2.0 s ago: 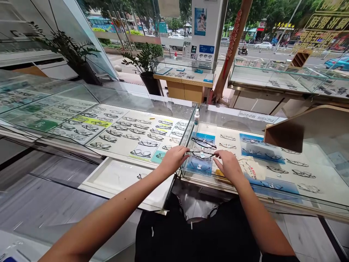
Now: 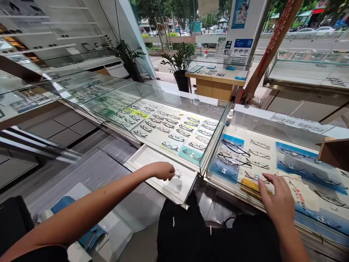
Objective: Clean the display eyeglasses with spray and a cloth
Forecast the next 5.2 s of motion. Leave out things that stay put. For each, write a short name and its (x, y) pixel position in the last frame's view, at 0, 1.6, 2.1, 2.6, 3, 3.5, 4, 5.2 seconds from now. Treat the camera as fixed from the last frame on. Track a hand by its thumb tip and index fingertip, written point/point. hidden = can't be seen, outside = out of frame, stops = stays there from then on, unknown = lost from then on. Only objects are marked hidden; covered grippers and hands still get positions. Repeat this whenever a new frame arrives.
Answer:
dark-framed eyeglasses: hidden (165, 127) (167, 127) (165, 127) (162, 128) (152, 144) (138, 150) (258, 132)
left hand: (172, 176)/(169, 178) (165, 119)/(167, 123) (165, 119)/(167, 124) (163, 119)/(166, 123) (159, 121)/(162, 123) (153, 133)/(152, 135) (135, 135)/(139, 140) (254, 113)/(254, 120)

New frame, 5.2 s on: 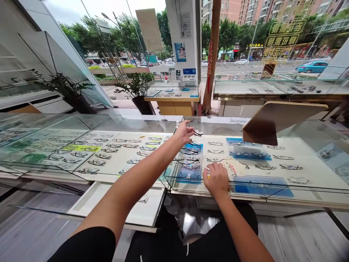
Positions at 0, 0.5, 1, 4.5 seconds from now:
left hand: (190, 121)/(191, 126) (189, 124)/(190, 130) (190, 126)/(192, 131) (122, 152)/(121, 152)

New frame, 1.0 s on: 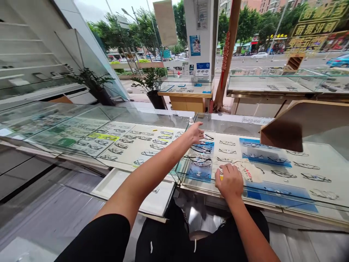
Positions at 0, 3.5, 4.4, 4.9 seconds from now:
dark thin-rimmed eyeglasses: hidden (135, 154) (105, 174) (180, 140)
left hand: (204, 123)/(205, 128) (137, 143)/(136, 143) (100, 155)/(103, 156) (171, 123)/(175, 122)

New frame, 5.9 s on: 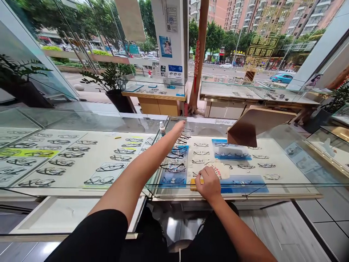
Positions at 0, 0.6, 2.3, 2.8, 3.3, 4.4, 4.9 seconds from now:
thin dark-framed eyeglasses: (173, 167) (173, 167) (173, 167) (173, 167) (173, 167) (173, 167) (176, 144)
dark thin-rimmed eyeglasses: (186, 130) (180, 134) stops
small white spray bottle: (162, 129) (162, 129) (162, 129) (162, 129) (162, 129) (169, 160) (164, 140)
left hand: (187, 120)/(186, 122) (142, 155)/(138, 140) unknown
right hand: (200, 174)/(198, 177) (200, 175)/(198, 178) (189, 205)/(186, 199) outside unknown

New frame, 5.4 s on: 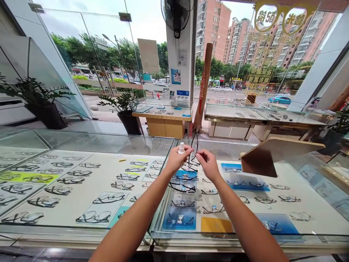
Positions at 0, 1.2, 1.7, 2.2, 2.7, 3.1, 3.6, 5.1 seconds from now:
thin dark-framed eyeglasses: (194, 148) (192, 151) (191, 151) (194, 153) (194, 153) (193, 154) (192, 154) (183, 148)
small white spray bottle: (181, 149) (181, 151) (181, 152) (182, 154) (183, 153) (182, 153) (182, 152) (172, 147)
left hand: (194, 149)/(191, 151) (191, 151)/(189, 153) (192, 151)/(190, 154) (194, 153)/(192, 155) (194, 154)/(192, 155) (193, 152)/(191, 154) (194, 152)/(191, 155) (184, 145)/(183, 146)
right hand: (196, 154)/(197, 157) (211, 155)/(211, 162) (201, 153)/(200, 158) (197, 157)/(197, 158) (197, 155)/(197, 159) (195, 156)/(194, 158) (194, 156)/(195, 158) (207, 150)/(208, 154)

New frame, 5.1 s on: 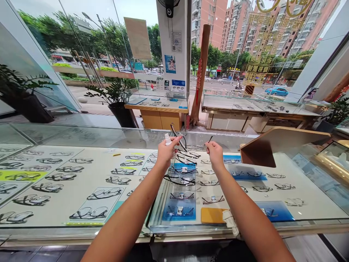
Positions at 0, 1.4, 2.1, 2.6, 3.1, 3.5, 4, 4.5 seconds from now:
thin dark-framed eyeglasses: (181, 140) (190, 147) (196, 154) (198, 149) (194, 153) (191, 157) (196, 152) (200, 150)
small white spray bottle: (168, 140) (181, 148) (182, 146) (180, 140) (181, 149) (182, 151) (182, 149) (188, 152)
left hand: (182, 137)/(180, 139) (191, 146)/(190, 148) (194, 147)/(192, 150) (188, 141)/(186, 138) (182, 139)/(185, 150) (185, 142)/(185, 151) (189, 146)/(185, 154) (195, 150)/(188, 157)
right hand: (206, 143)/(207, 146) (206, 145)/(207, 133) (192, 152)/(190, 148) (202, 143)/(197, 146) (195, 147)/(192, 154) (191, 153)/(188, 160) (197, 147)/(192, 152) (199, 145)/(194, 150)

